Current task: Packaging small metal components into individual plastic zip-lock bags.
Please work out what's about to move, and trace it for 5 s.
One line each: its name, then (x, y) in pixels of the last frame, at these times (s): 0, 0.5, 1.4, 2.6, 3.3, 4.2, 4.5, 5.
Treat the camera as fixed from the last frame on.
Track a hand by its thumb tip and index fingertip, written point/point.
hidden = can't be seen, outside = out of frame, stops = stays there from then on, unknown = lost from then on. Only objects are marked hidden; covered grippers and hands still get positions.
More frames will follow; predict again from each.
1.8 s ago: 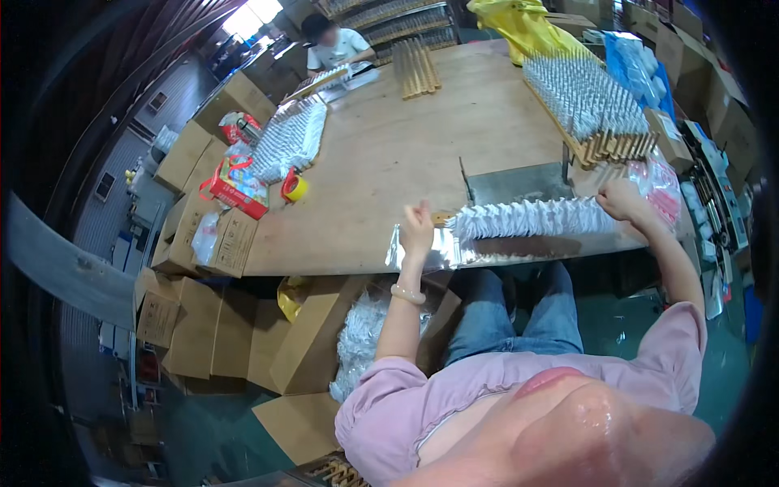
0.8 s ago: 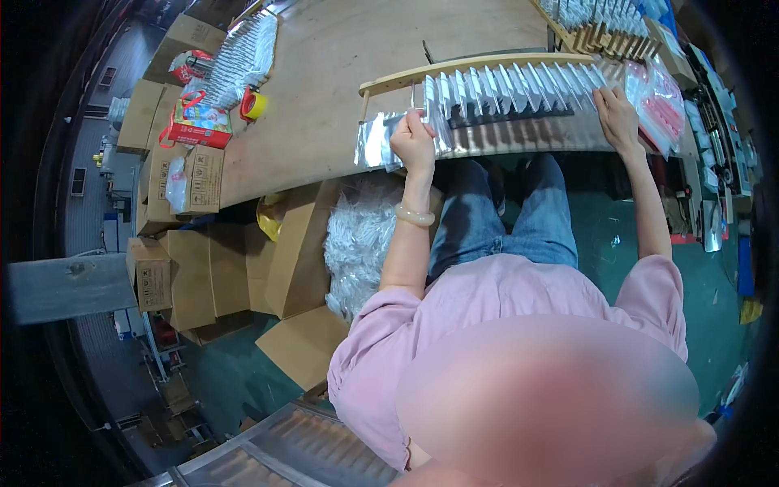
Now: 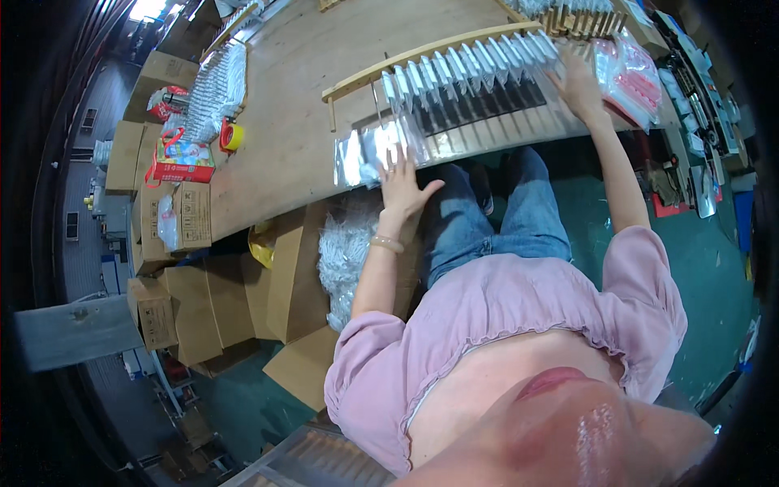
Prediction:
clear zip-lock bag: (382, 146) (485, 146) (532, 155) (505, 188) (509, 183) (515, 189) (514, 192) (504, 200)
bunch of small white metal components: (538, 49) hidden hidden (551, 56) (520, 178) (518, 185) (515, 192) (504, 200)
left hand: (434, 174)/(410, 146) (492, 169)/(504, 157) (527, 153)/(532, 158) (494, 172)/(491, 170) (504, 173)/(504, 171) (505, 175)/(506, 174) (504, 176)/(503, 174) (496, 185)/(496, 183)
right hand: (554, 65)/(561, 53) (522, 160)/(516, 166) (539, 146)/(533, 148) (536, 63)/(536, 53) (526, 186)/(519, 177) (532, 184)/(514, 169) (525, 188)/(519, 181) (523, 196)/(520, 189)

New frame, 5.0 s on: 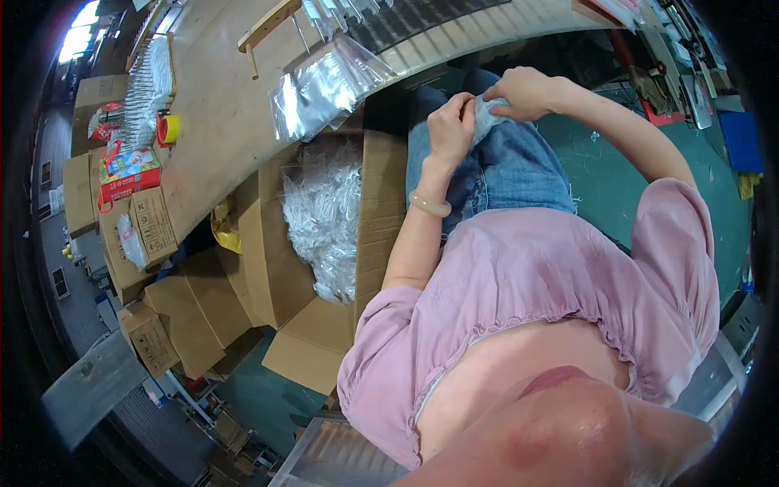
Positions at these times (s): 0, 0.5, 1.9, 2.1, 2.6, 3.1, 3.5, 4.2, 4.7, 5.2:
clear zip-lock bag: (486, 118) (483, 110) (411, 166) (300, 185) hidden hidden hidden hidden hidden hidden
bunch of small white metal components: (487, 117) (483, 111) (411, 173) (306, 193) hidden hidden hidden hidden hidden hidden
clear zip-lock bag: hidden hidden hidden hidden (395, 69) (452, 67) (438, 71) (488, 65) (464, 77) (466, 92)
left hand: (473, 101)/(472, 98) (457, 125)/(461, 115) (370, 168)/(374, 169) (279, 189)/(278, 192) (429, 88)/(422, 74) (461, 89)/(462, 73) (457, 93)/(470, 78) (483, 71)/(485, 72) (442, 74)/(438, 74) (443, 91)/(440, 89)
right hand: (507, 110)/(502, 103) (508, 97)/(502, 95) (447, 132)/(450, 128) (464, 110)/(468, 111) (461, 89)/(458, 98) (477, 60)/(470, 68) (475, 76)/(474, 84) (487, 60)/(486, 65) outside outside

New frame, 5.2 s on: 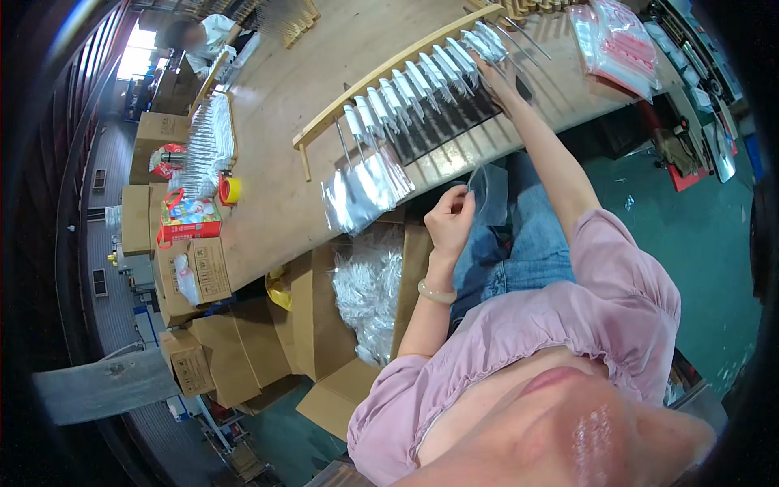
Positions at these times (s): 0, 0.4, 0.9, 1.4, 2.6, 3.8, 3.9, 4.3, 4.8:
clear zip-lock bag: (489, 195) (494, 189) (502, 202) (505, 199) (470, 235) (342, 269) hidden hidden hidden
bunch of small white metal components: (486, 43) (535, 140) (513, 194) (507, 197) (470, 238) (345, 276) hidden hidden hidden
clear zip-lock bag: hidden hidden hidden hidden hidden (371, 182) (407, 173) (459, 162) (507, 172)
left hand: (469, 194)/(467, 192) (486, 186)/(485, 181) (496, 186)/(496, 183) (493, 182)/(495, 181) (451, 228)/(454, 226) (428, 199)/(411, 176) (447, 193)/(439, 173) (476, 195)/(486, 185) (525, 191)/(514, 179)
right hand: (466, 52)/(473, 42) (524, 150)/(523, 133) (533, 201)/(517, 192) (532, 186)/(508, 175) (500, 218)/(500, 213) (478, 215)/(481, 215) (490, 198)/(491, 202) (490, 172)/(489, 180) (514, 175)/(521, 180)

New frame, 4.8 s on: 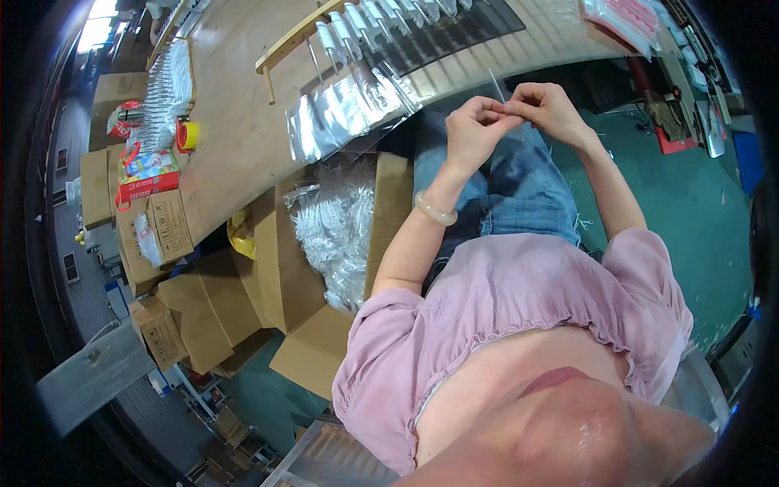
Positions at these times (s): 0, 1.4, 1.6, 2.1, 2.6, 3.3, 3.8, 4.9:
clear zip-lock bag: (499, 100) (495, 114) (489, 130) (477, 119) (494, 128) (505, 123) (497, 126) (455, 169)
bunch of small white metal components: hidden outside outside (495, 18) (506, 124) (505, 123) (496, 127) (455, 173)
left hand: (519, 121)/(506, 109) (469, 117)/(467, 119) (465, 128)/(462, 130) (461, 119)/(460, 115) (484, 115)/(483, 111) (489, 114)/(489, 113) (476, 150)/(475, 137) (442, 159)/(444, 160)
right hand: (508, 103)/(514, 111) (467, 13)/outside outside (487, 31)/(485, 18) (517, 125)/(494, 111) (525, 120)/(501, 105) (526, 118)/(512, 116) (451, 163)/(451, 156)

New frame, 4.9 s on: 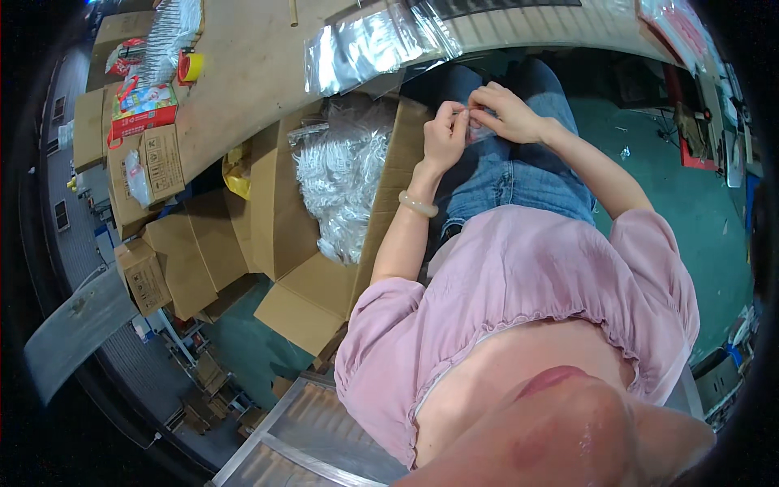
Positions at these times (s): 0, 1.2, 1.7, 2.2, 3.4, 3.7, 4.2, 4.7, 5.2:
clear zip-lock bag: (421, 34) (468, 49) (529, 77) (526, 69) (473, 74) (504, 84) (517, 88) (514, 91) (503, 91)
bunch of small white metal components: hidden hidden hidden hidden (535, 34) (520, 81) (523, 79) (514, 90) (505, 93)
left hand: (467, 113)/(467, 115) (498, 94)/(505, 81) (524, 85)/(519, 79) (502, 67)/(502, 69) (460, 67)/(458, 61) (494, 73)/(493, 70) (507, 74)/(507, 71) (501, 73)/(500, 69) (482, 97)/(486, 87)
right hand: (476, 118)/(477, 112) (508, 72)/(503, 76) (522, 80)/(530, 86) (529, 76)/(524, 54) (517, 43)/(518, 25) (530, 95)/(509, 72) (545, 100)/(520, 81) (537, 72)/(516, 64) (537, 81)/(530, 76)

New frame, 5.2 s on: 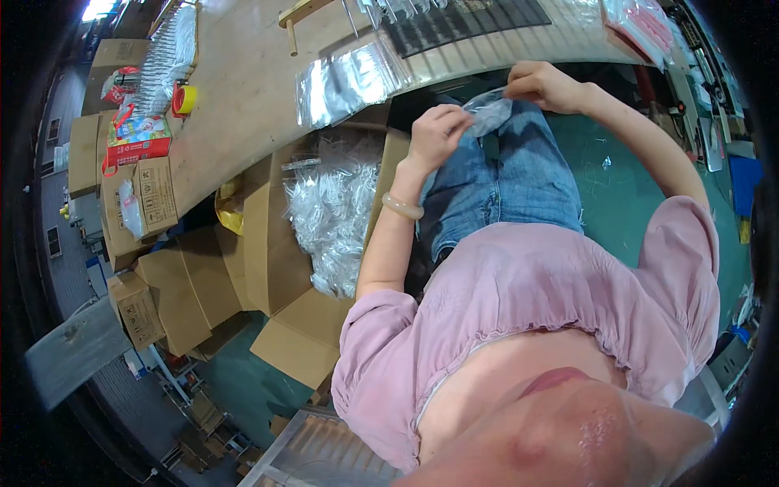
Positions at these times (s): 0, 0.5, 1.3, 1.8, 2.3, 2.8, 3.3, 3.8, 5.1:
clear zip-lock bag: (487, 113) (458, 121) (427, 159) hidden hidden hidden hidden hidden hidden
bunch of small white metal components: (488, 117) (458, 123) (426, 168) hidden hidden hidden hidden hidden hidden
clear zip-lock bag: hidden hidden hidden (362, 77) (442, 76) (490, 95) (465, 95) (446, 118) (479, 105)
bunch of small white metal components: hidden hidden hidden hidden hidden hidden hidden outside (486, 97)
left hand: (467, 122)/(470, 113) (432, 118)/(431, 107) (391, 154)/(394, 153) (427, 109)/(410, 74) (470, 118)/(472, 108) (491, 98)/(493, 99) (440, 92)/(440, 97) (425, 124)/(424, 126) (466, 95)/(465, 91)
right hand: (517, 103)/(510, 98) (492, 105)/(495, 103) (475, 134)/(477, 129) (464, 120)/(468, 122) (479, 96)/(479, 103) (493, 91)/(491, 96) (491, 90)/(487, 64) outside (503, 105)/(483, 94)

